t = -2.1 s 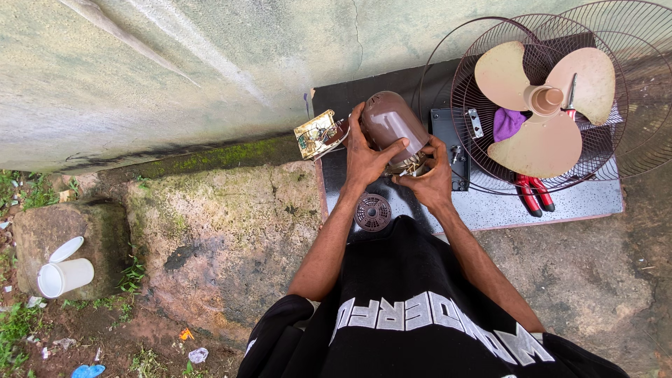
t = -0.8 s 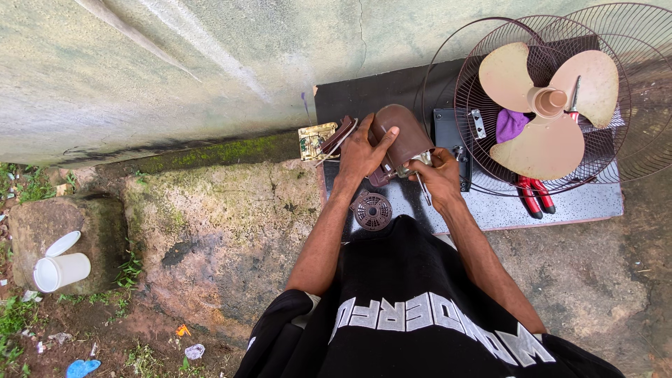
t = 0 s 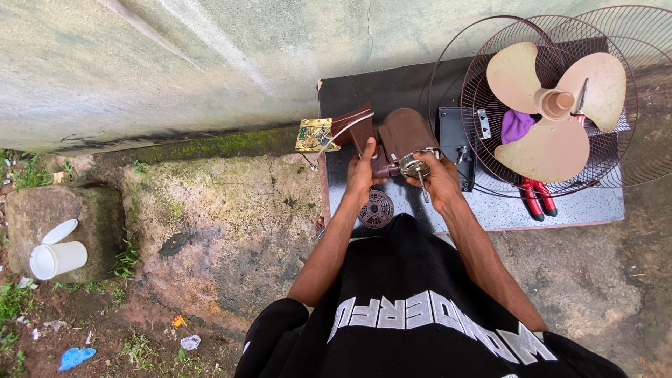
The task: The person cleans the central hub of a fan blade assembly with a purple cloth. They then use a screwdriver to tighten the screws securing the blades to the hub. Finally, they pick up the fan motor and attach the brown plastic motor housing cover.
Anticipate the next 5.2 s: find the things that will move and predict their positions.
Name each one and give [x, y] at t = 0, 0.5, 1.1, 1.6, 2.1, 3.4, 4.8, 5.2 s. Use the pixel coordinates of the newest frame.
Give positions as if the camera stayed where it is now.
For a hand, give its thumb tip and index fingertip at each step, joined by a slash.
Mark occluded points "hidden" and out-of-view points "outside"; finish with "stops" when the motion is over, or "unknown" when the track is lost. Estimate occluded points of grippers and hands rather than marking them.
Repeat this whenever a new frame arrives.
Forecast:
brown plastic motor housing: [407, 138] [409, 137] [405, 141] [405, 142] [406, 142] [399, 146] [381, 154] [370, 154]
metal fan motor with shaft: [415, 165] [416, 163] [410, 155] [410, 157] [408, 160] [397, 161] [364, 158] [353, 157]
left hand: [374, 143]/[377, 154] [383, 139]/[381, 154] [376, 137]/[377, 152] [374, 136]/[377, 155] [374, 138]/[371, 144] [371, 145]/[375, 151] [352, 151]/[366, 148] [342, 149]/[359, 148]
right hand: [419, 154]/[424, 158] [418, 151]/[425, 147] [432, 130]/[429, 143] [430, 139]/[415, 144] [423, 145]/[427, 134] [398, 165]/[421, 128] [413, 142]/[402, 142] [385, 153]/[382, 133]

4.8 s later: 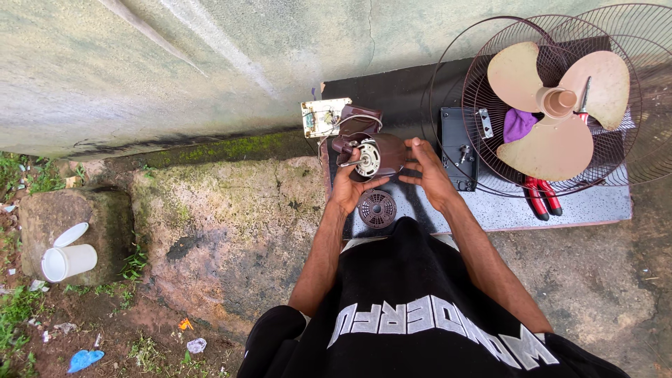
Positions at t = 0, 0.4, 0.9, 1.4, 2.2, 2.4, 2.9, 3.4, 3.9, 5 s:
brown plastic motor housing: [383, 154] [372, 155] [387, 148] [364, 149] [323, 148] [317, 151] [313, 155] stops
metal fan motor with shaft: [366, 159] [356, 157] [384, 154] [341, 152] hidden hidden hidden hidden hidden hidden
left hand: [355, 151]/[369, 148] [345, 149]/[361, 149] [377, 157]/[347, 138] [377, 163]/[339, 141] [305, 158]/[311, 147] [295, 163]/[310, 150] [289, 169]/[306, 152] [283, 173]/[308, 156] [285, 171]/[309, 153] [287, 169]/[313, 150]
right hand: [415, 142]/[405, 143] [386, 153]/[385, 134] [413, 140]/[387, 133] [393, 141]/[383, 127] [385, 135]/[362, 132] [378, 142]/[354, 137] [370, 150]/[345, 144] [356, 167]/[337, 153] [351, 175]/[340, 147] [345, 187]/[336, 162]

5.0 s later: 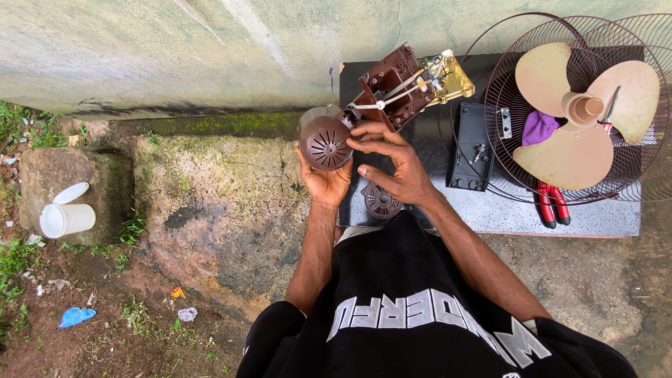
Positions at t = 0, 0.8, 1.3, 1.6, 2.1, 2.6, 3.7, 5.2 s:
brown plastic motor housing: [324, 141] [378, 127] [417, 138] [420, 138] [409, 142] [414, 139] [416, 137] [419, 135]
metal fan motor with shaft: hidden [356, 129] [411, 139] [416, 139] [400, 134] [370, 118] [383, 120] [417, 134]
left hand: [296, 150]/[323, 132] [379, 155]/[351, 114] [407, 144]/[404, 127] [413, 136]/[414, 132] [386, 121]/[393, 124] [336, 105]/[347, 109] [350, 108]/[359, 112] [416, 131]/[417, 121]
right hand: [357, 172]/[350, 146] [418, 125]/[400, 103] [447, 129]/[421, 117] [452, 130]/[422, 122] [447, 130]/[413, 119] [453, 127]/[429, 117] [454, 126]/[430, 117] [446, 127]/[414, 119]

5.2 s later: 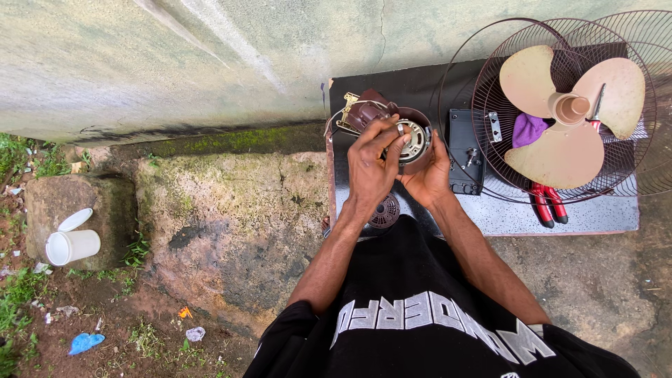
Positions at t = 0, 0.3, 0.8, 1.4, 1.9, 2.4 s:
brown plastic motor housing: [413, 142] [423, 141] [428, 135] [393, 95] [375, 72] [348, 53]
metal fan motor with shaft: [408, 141] [418, 142] [427, 136] [383, 93] [365, 73] [337, 54]
left hand: [407, 137]/[408, 128] [407, 146]/[400, 129] [394, 174]/[394, 91] [391, 131]/[366, 78] [371, 119]/[342, 59] [295, 69]/[324, 53]
right hand: [437, 132]/[407, 126] [450, 135]/[413, 126] [458, 124]/[415, 120] [423, 90]/[409, 84] [408, 58]/[390, 66] [381, 35]/[358, 57]

